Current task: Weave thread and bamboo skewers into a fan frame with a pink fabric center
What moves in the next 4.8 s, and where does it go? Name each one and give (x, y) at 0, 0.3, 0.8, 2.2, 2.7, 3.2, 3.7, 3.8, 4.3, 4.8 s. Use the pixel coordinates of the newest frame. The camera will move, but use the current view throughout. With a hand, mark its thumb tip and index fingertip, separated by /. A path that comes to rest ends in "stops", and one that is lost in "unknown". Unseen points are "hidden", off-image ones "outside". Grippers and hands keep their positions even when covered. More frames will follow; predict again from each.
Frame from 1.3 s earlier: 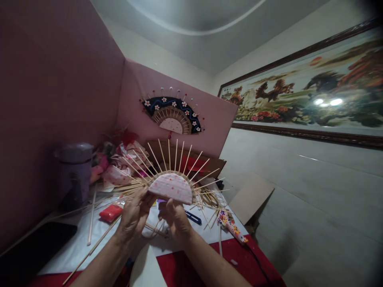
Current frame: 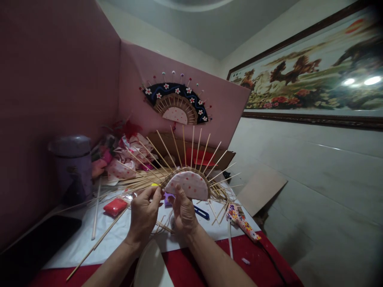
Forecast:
bamboo skewer fan frame with pink fabric center: (187, 180) (187, 180) (187, 179) (187, 180) (183, 179) (177, 171) (176, 172) (176, 173) (172, 173) (182, 184)
floral-patterned hot glue gun: (240, 219) (240, 219) (240, 219) (240, 219) (240, 219) (240, 219) (238, 215) (238, 214) (257, 210) (223, 202)
left hand: (165, 190)/(165, 191) (164, 192)/(164, 194) (164, 192)/(165, 195) (165, 188)/(165, 187) (161, 186)/(157, 186) (154, 180)/(151, 180) (154, 181)/(151, 180) (154, 181)/(151, 180) (151, 181)/(148, 180) (164, 187)/(164, 187)
right hand: (176, 185)/(175, 184) (176, 185)/(175, 183) (178, 184)/(175, 184) (177, 185)/(174, 185) (174, 186)/(168, 186) (226, 226)/(223, 234) (237, 219)/(239, 213) (238, 219)/(240, 213) (250, 213)/(252, 204) (222, 208)/(213, 215)

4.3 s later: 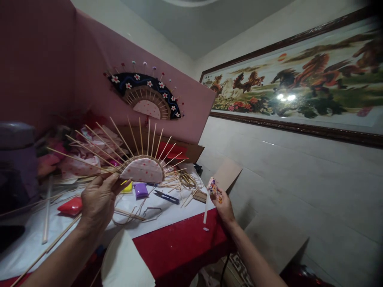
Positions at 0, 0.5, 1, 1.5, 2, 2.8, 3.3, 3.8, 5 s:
bamboo skewer fan frame with pink fabric center: (142, 165) (152, 174) (147, 169) (141, 167) (141, 168) (139, 168) stops
floral-patterned hot glue gun: (215, 191) (186, 184) (152, 173) (147, 171) (147, 173) (145, 174) stops
left hand: (119, 174)/(116, 173) (133, 178)/(134, 179) (129, 177)/(129, 179) (128, 175)/(124, 178) (129, 176)/(124, 177) (127, 176)/(123, 177) (127, 175)/(125, 177) stops
right hand: (211, 194)/(213, 188) (185, 189)/(179, 197) (149, 175)/(144, 187) (146, 171)/(136, 179) (145, 175)/(137, 179) (143, 177)/(137, 186) (142, 177)/(137, 187) (143, 176)/(144, 190) (141, 177)/(139, 190)

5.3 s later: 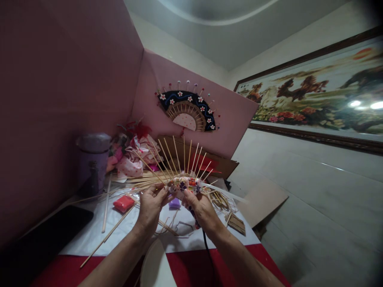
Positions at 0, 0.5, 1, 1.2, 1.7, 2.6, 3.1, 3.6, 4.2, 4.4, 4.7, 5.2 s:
bamboo skewer fan frame with pink fabric center: (178, 179) (183, 184) (183, 183) (185, 184) (184, 183) (193, 185) (200, 186) (203, 187) (202, 188) stops
floral-patterned hot glue gun: (189, 187) (206, 182) (246, 224) (256, 234) (247, 231) (252, 237) stops
left hand: (171, 185)/(167, 185) (170, 185)/(165, 186) (166, 185)/(164, 186) (167, 185)/(165, 186) (167, 185)/(165, 186) (171, 187)/(168, 186) (178, 190)/(178, 189) (180, 191)/(181, 191) (180, 190)/(179, 191) stops
right hand: (186, 189)/(181, 196) (205, 185)/(196, 191) unknown

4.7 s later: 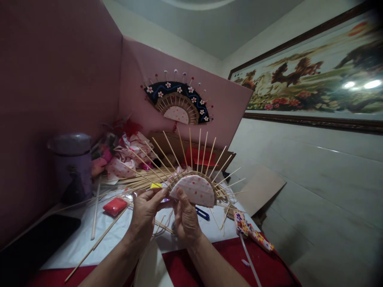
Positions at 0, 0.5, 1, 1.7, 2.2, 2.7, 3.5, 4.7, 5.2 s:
left hand: (169, 188)/(170, 190) (168, 189)/(169, 191) (168, 189)/(161, 190) (168, 190)/(160, 190) (170, 193)/(165, 190) (171, 192)/(168, 191) (170, 192)/(166, 190) (168, 190)/(167, 191) (168, 190)/(167, 194)

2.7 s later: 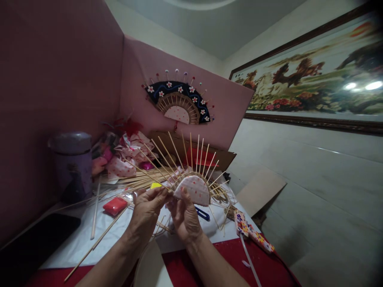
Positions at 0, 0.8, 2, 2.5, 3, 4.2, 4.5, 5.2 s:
left hand: (172, 192)/(169, 190) (170, 191)/(167, 190) (169, 190)/(168, 191) (169, 190)/(167, 194) (168, 190)/(166, 194) (170, 198)/(166, 200) stops
right hand: (183, 188)/(178, 186) (182, 189)/(178, 188) (179, 191)/(177, 189) (178, 191)/(175, 190) (177, 192)/(174, 189) (175, 193)/(172, 195) stops

